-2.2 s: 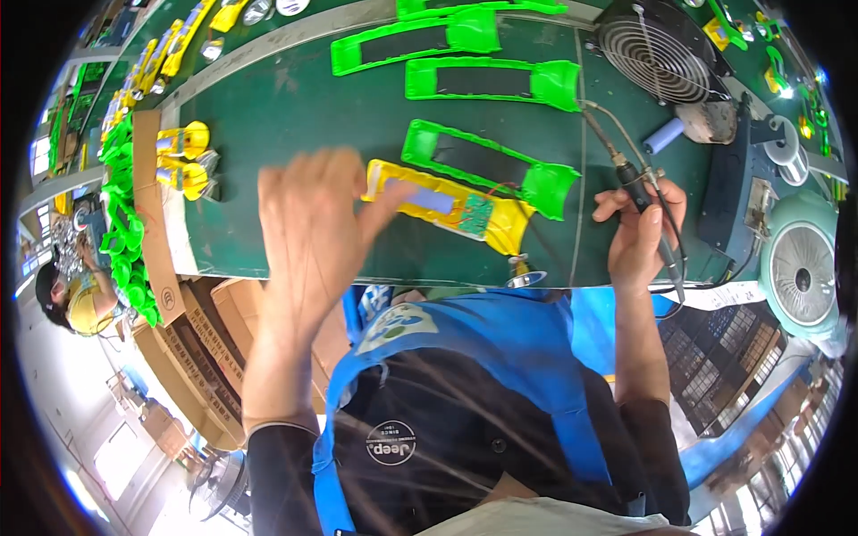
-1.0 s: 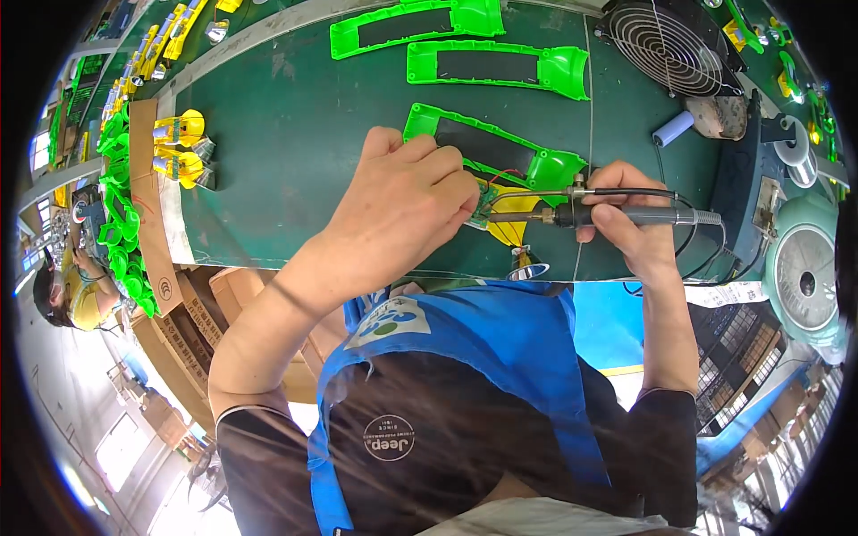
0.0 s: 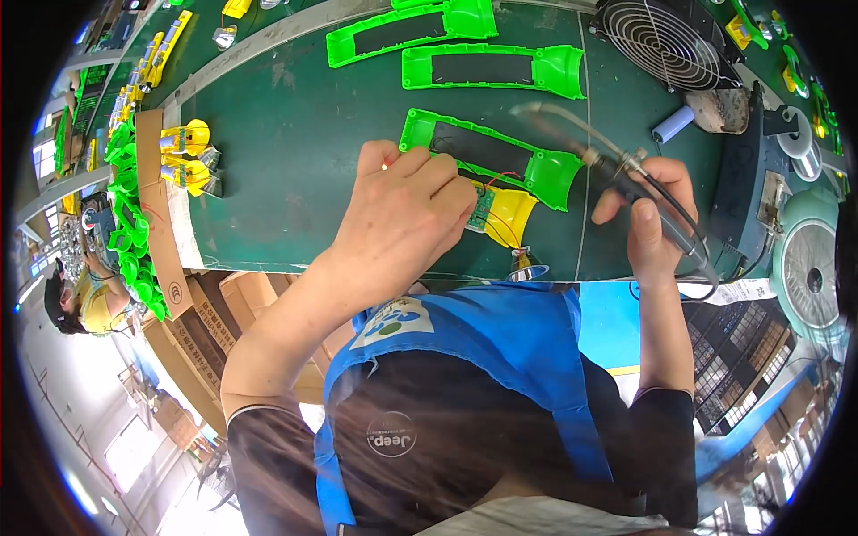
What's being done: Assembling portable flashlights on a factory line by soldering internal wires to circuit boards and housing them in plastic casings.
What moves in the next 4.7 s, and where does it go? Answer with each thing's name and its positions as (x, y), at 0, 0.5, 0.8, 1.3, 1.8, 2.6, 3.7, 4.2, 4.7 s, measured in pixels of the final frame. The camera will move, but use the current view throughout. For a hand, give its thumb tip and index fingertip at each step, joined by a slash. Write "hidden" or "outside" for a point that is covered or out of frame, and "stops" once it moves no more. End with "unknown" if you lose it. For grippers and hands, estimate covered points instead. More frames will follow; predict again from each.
soldering iron: (622, 184) (571, 101) (623, 138) (600, 153) (559, 140) (634, 209) (575, 208) (599, 203) (607, 124)
yellow flashlight body: (477, 209) (470, 220) (397, 167) outside stops
green flashlight casing: (491, 155) (477, 191) (379, 130) outside stops
green flashlight casing: (492, 68) (491, 77) (545, 130) (534, 137) (523, 122) (491, 91) stops
yellow flashlight body: hidden outside outside outside (351, 18) (464, 153) (472, 156) (473, 157) (476, 161)
left hand: (456, 211)/(459, 209) (446, 206)/(456, 167) (358, 205)/(326, 168) outside (354, 22)/outside (476, 193)/(488, 181) (465, 161)/(466, 153) (465, 167)/(465, 155) (467, 171)/(467, 158)
right hand: (633, 208)/(634, 169) (556, 103)/(566, 74) (602, 157)/(627, 132) (579, 170)/(611, 145) (536, 162)/(562, 131) (658, 222)/(649, 203) (581, 216)/(596, 204) (608, 214)/(617, 198) (596, 150)/(626, 118)

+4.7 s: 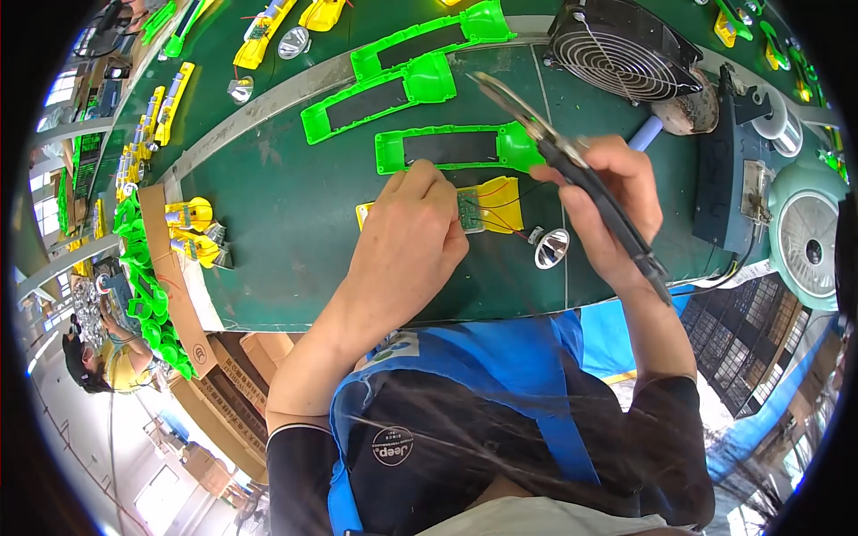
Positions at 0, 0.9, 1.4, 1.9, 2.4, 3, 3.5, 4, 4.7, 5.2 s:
soldering iron: (566, 161) (566, 186) (569, 173) (547, 178) (553, 181) (582, 174) (605, 178) (541, 154) (584, 192) (616, 188)
green flashlight casing: (459, 147) (510, 171) (492, 170) (486, 171) (488, 171) (495, 170) (496, 169) (467, 185) (473, 192) (471, 192)
yellow flashlight body: (456, 210) (421, 227) (421, 227) (421, 227) (421, 227) (421, 227) (421, 227) (455, 236) stops
left hand: (447, 222)/(444, 213) (511, 220)/(518, 212) (414, 175)/(415, 169) (414, 172)/(430, 162) (419, 173)/(426, 167) (417, 167)/(424, 167) (439, 205)/(442, 191) (479, 209)/(485, 195) (474, 195)/(474, 195) (475, 198)/(475, 198)
right hand: (559, 187)/(583, 152) (546, 193)/(572, 167) (567, 170)/(574, 158) (551, 169)/(554, 162) (563, 170)/(565, 163) (597, 178)/(597, 163) (626, 190)/(626, 170) (559, 162)/(553, 143) (587, 182)/(589, 175) (634, 191)/(625, 180)

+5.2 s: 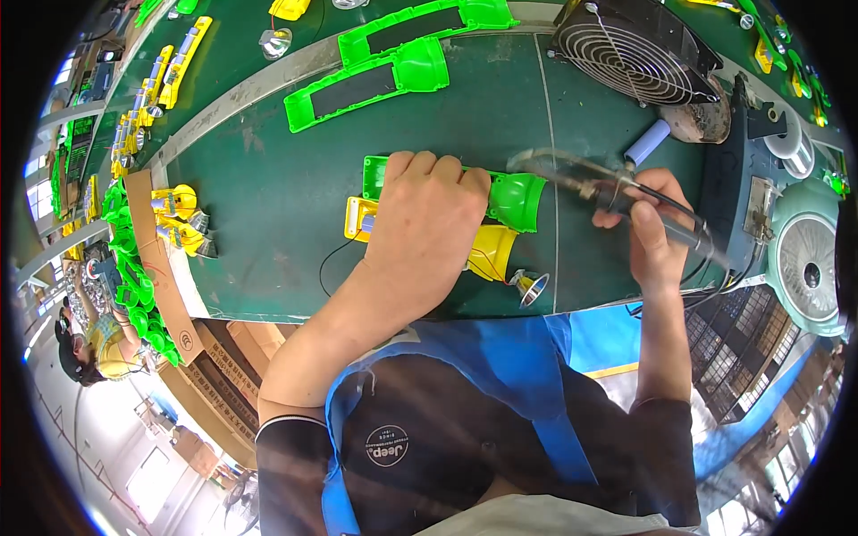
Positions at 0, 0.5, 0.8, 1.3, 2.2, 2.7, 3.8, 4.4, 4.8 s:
soldering iron: (617, 198) (562, 203) (585, 191) (608, 204) (567, 233) (558, 243) (541, 130) (577, 171) (423, 125)
green flashlight casing: (463, 190) (461, 189) (471, 190) (456, 180) (456, 180) (456, 180) (457, 194) (286, 116) outside
green flashlight casing: (365, 86) (365, 86) (365, 86) (365, 86) (365, 86) (365, 86) (365, 86) (365, 86) (356, 108)
yellow flashlight body: (442, 237) (443, 238) (442, 248) (422, 251) (448, 243) (450, 244) (432, 244) (324, 123) outside
left hand: (466, 198)/(466, 198) (469, 196)/(467, 197) (457, 204)/(449, 186) (379, 298)/(396, 236) (437, 248)/(437, 253) (440, 239)/(438, 243) (413, 183)/(412, 162) (288, 185)/(240, 166) (306, 13)/(274, 5)
right hand: (635, 204)/(627, 189) (560, 237)/(577, 195) (602, 212)/(600, 183) (634, 223)/(622, 194) (585, 221)/(582, 212) (570, 237)/(572, 223) (516, 144)/(530, 99) (543, 177)/(569, 146) (405, 132)/(394, 103)

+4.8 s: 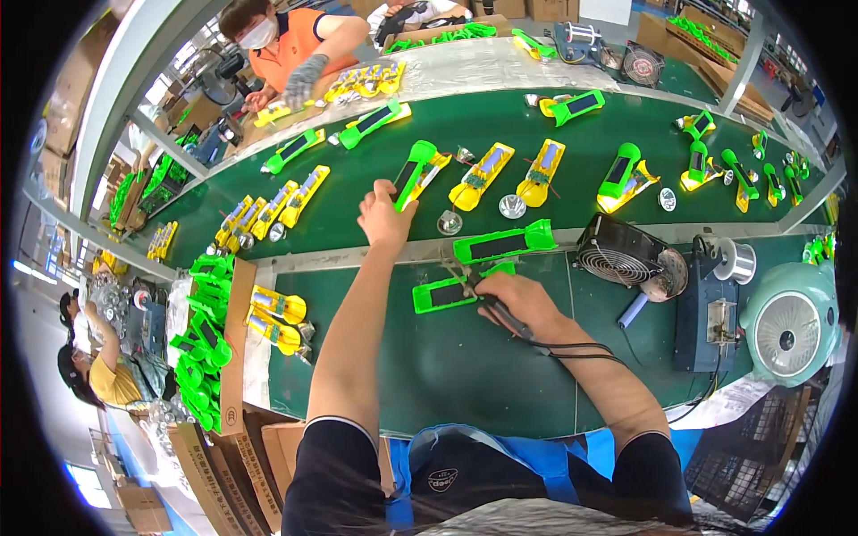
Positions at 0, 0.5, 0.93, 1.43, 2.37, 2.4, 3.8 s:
soldering iron: (496, 307) (560, 340) (565, 337) (571, 326) (704, 374) (706, 380) (575, 381)
green flashlight casing: (459, 291) (527, 325) (520, 334) (522, 328) (490, 305) stops
yellow flashlight body: (481, 176) (494, 160) (517, 145) (257, 387) (486, 365) (489, 367) (500, 358)
yellow flashlight body: (542, 172) (542, 172) (531, 158) (277, 385) (270, 364) stops
left hand: (411, 206)/(391, 191) (498, 173)/(500, 141) (537, 164)/(515, 116) (271, 365)/(240, 362) (477, 415)/(463, 371) (479, 419)/(470, 376) (495, 367)/(496, 363)
right hand: (483, 310)/(483, 292) (546, 349)/(555, 328) (553, 349)/(558, 328) (559, 335)/(566, 317) (680, 396)/(705, 374) (697, 405)/(720, 383) (575, 383)/(583, 372)

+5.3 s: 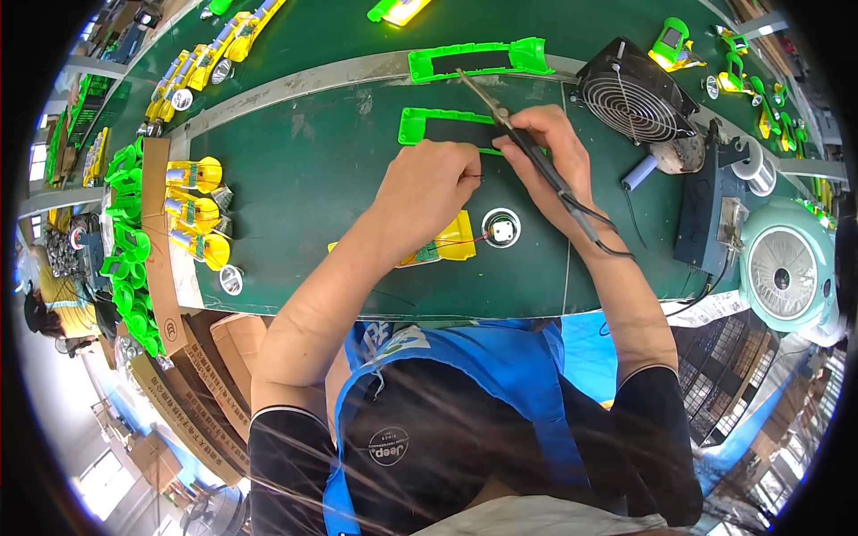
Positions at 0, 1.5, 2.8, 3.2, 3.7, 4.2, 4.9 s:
soldering iron: (528, 147) (552, 203) (601, 177) (542, 171) (587, 213) (578, 218) (576, 216)
green flashlight casing: (466, 133) (508, 188) (515, 187) (496, 206) (484, 210) stops
yellow flashlight body: (416, 245) (416, 245) (416, 245) (458, 240) stops
left hand: (472, 180)/(465, 178) (450, 181)/(456, 178) (428, 206)/(427, 204) (491, 219)/(499, 214) (484, 211)/(485, 213) stops
right hand: (511, 146)/(516, 120) (558, 193)/(559, 191) (609, 187)/(614, 174) (556, 182)/(557, 169) (603, 203)/(597, 199) (587, 213)/(588, 206) (573, 236)/(586, 204)

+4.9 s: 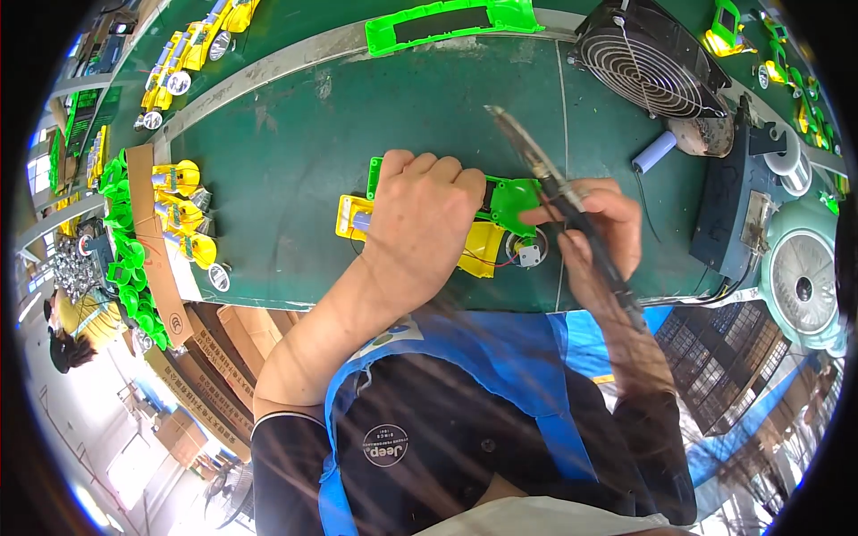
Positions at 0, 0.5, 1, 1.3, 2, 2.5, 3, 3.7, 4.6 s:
soldering iron: (568, 209) (574, 187) (595, 192) (585, 212) (546, 250) (568, 242) (618, 186) (545, 122) (552, 146)
green flashlight casing: (460, 194) (475, 195) (453, 185) (453, 185) (453, 185) (453, 185) (459, 188) (272, 112) outside
green flashlight casing: (450, 23) (450, 23) (450, 23) (450, 23) (450, 23) (450, 23) (450, 23) (464, 108) (475, 165)
yellow flashlight body: (426, 236) (423, 242) (423, 242) (435, 246) (439, 246) (442, 247) (429, 246) (291, 132) outside
yellow flashlight body: (243, 12) (243, 12) (243, 12) (243, 12) (243, 12) (243, 12) (243, 12) (243, 12) (298, 4)
left hand: (467, 194)/(465, 199) (459, 199)/(462, 191) (397, 269)/(394, 270) (428, 250)/(427, 252) unknown
right hand: (562, 235)/(581, 195) (577, 222)/(590, 184) (609, 216)/(612, 186) (603, 217)/(594, 197) (559, 243)/(560, 228) (583, 235)/(578, 223) (620, 215)/(627, 172) (517, 120)/(532, 86) (547, 165)/(551, 135)

